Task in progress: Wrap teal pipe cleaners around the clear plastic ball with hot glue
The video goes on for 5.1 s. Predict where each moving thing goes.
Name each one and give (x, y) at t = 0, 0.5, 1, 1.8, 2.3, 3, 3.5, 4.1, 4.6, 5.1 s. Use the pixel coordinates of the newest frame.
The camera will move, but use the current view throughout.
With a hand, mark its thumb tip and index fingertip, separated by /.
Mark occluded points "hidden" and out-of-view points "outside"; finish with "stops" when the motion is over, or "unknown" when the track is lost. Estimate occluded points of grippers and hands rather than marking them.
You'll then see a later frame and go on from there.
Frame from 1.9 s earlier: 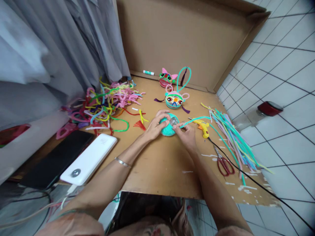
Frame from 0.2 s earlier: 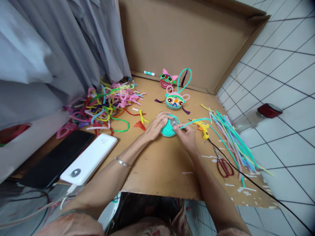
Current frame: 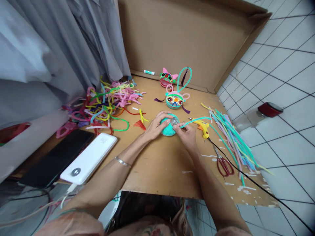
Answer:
teal pipe cleaner: (194, 119) (194, 120) (194, 120) (196, 121) (189, 119) (180, 106) (182, 107) (188, 118) stops
yellow hot glue gun: (203, 126) (203, 126) (203, 126) (203, 126) (203, 126) (200, 123) (201, 116) (189, 113) stops
left hand: (170, 120)/(173, 119) (170, 121)/(171, 116) (170, 121)/(172, 119) (177, 139)/(175, 117) (173, 130)/(170, 113) (170, 125)/(165, 112) (170, 128)/(167, 115) (170, 134)/(172, 119) stops
right hand: (174, 126)/(175, 129) (174, 125)/(175, 128) (174, 125)/(176, 128) (177, 122)/(177, 127) (175, 126)/(176, 124) (196, 124)/(206, 126) (199, 121)/(204, 120) (191, 120)/(193, 116) stops

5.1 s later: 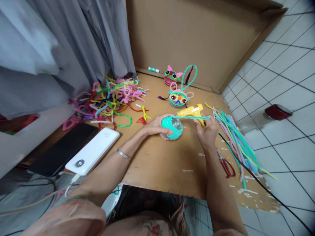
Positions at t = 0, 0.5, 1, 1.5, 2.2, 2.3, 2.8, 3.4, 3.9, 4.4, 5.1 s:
teal pipe cleaner: (191, 117) (192, 118) (192, 119) (192, 119) (190, 116) (191, 114) (195, 125) (198, 123) (195, 124) (194, 125) (192, 127)
yellow hot glue gun: (193, 111) (192, 113) (192, 113) (193, 113) (200, 123) (199, 123) (201, 125) stops
left hand: (172, 134)/(175, 118) (172, 134)/(176, 118) (172, 134)/(176, 119) (172, 134)/(176, 119) (172, 129)/(172, 113) (172, 130)/(172, 112) (174, 133)/(176, 115) (174, 133)/(176, 116) (174, 133)/(176, 115) (174, 133)/(176, 115) (174, 126)/(176, 115)
right hand: (196, 119)/(197, 114) (195, 120)/(196, 115) (195, 120)/(195, 115) (195, 121)/(196, 116) (200, 125)/(205, 124) (197, 125)/(204, 123) (179, 123)/(178, 122) (184, 121)/(183, 123) (181, 124)/(181, 126) (179, 125)/(179, 128) (178, 126)/(177, 129)

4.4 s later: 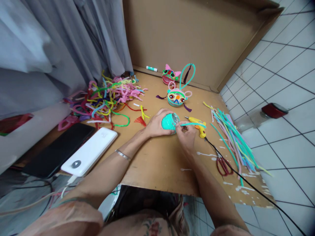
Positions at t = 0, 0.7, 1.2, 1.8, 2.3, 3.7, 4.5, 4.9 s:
teal pipe cleaner: (192, 124) (191, 126) (190, 126) (188, 128) (188, 129) (187, 129) (184, 140) (188, 139)
left hand: (173, 132)/(174, 114) (172, 125)/(174, 114) (171, 118)/(173, 114) (166, 114)/(170, 115) (166, 114)/(170, 115) (167, 118)/(171, 113) (169, 123)/(171, 115) (169, 123)/(170, 114)
right hand: (177, 124)/(177, 127) (176, 125)/(175, 128) (175, 126)/(175, 129) (173, 127)/(173, 130) (172, 126)/(172, 130) (172, 126)/(176, 123) (166, 130)/(169, 119) (169, 128)/(176, 114)

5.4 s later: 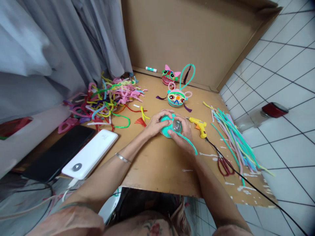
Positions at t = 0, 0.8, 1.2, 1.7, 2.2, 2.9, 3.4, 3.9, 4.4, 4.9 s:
teal pipe cleaner: (188, 140) (190, 136) (192, 132) (190, 128) (189, 122) (191, 126) (190, 121) (190, 122) (189, 121) (185, 125)
left hand: (171, 123)/(171, 120) (171, 124)/(175, 120) (172, 126)/(177, 118) (177, 137)/(179, 116) (175, 132)/(173, 115) (175, 134)/(173, 117) (174, 134)/(174, 117) (173, 133)/(172, 117) (173, 132)/(172, 116) (172, 130)/(170, 115)
right hand: (170, 129)/(173, 119) (170, 130)/(175, 116) (171, 131)/(176, 115) (172, 128)/(176, 117) (173, 127)/(175, 119) (177, 123)/(176, 126) (174, 126)/(170, 121) (171, 128)/(166, 125) (174, 128)/(170, 122) (168, 131)/(164, 126)

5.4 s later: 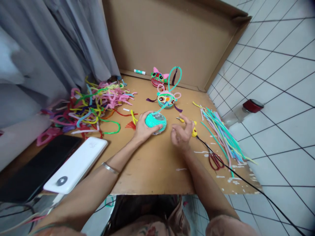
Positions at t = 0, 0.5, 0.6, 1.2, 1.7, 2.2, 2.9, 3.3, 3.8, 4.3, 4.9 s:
clear plastic ball wrapped in teal: (156, 123) (159, 125) (159, 126) (159, 127) (160, 128) stops
teal pipe cleaner: (164, 106) (173, 116) (170, 113) (170, 110) (174, 119) (176, 120) (176, 124) stops
yellow hot glue gun: (192, 126) (189, 122) (188, 122) (181, 113) stops
left hand: (161, 126)/(153, 113) (163, 130)/(158, 115) (163, 130)/(159, 116) (163, 129)/(159, 116) (164, 133)/(162, 117) (164, 134)/(162, 118) (164, 136)/(163, 119) stops
right hand: (175, 128)/(171, 125) (186, 124)/(194, 125) (187, 125)/(194, 126) (180, 120)/(184, 116) (180, 121)/(184, 116) (182, 121)/(184, 117) stops

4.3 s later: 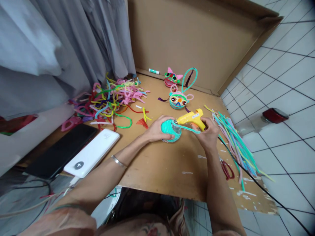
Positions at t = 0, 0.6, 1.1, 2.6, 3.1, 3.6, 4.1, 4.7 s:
clear plastic ball wrapped in teal: (171, 130) (171, 130) (171, 131) (166, 121) (169, 125) stops
teal pipe cleaner: (188, 128) (189, 128) (188, 130) (185, 118) (190, 124) (189, 126) (189, 126) (187, 128)
yellow hot glue gun: (193, 117) (193, 117) (194, 117) (201, 127) stops
left hand: (173, 138)/(175, 121) (174, 138)/(175, 121) (173, 138)/(175, 121) (171, 129)/(168, 114) (174, 134)/(172, 118) (174, 134)/(172, 119) (174, 135)/(173, 118) (167, 119)/(172, 118)
right hand: (193, 124)/(197, 122) (193, 124)/(197, 122) (194, 124)/(198, 122) (174, 116)/(174, 122) (177, 122)/(179, 125) (175, 124)/(176, 128) (175, 125)/(176, 129) (174, 126)/(176, 130)

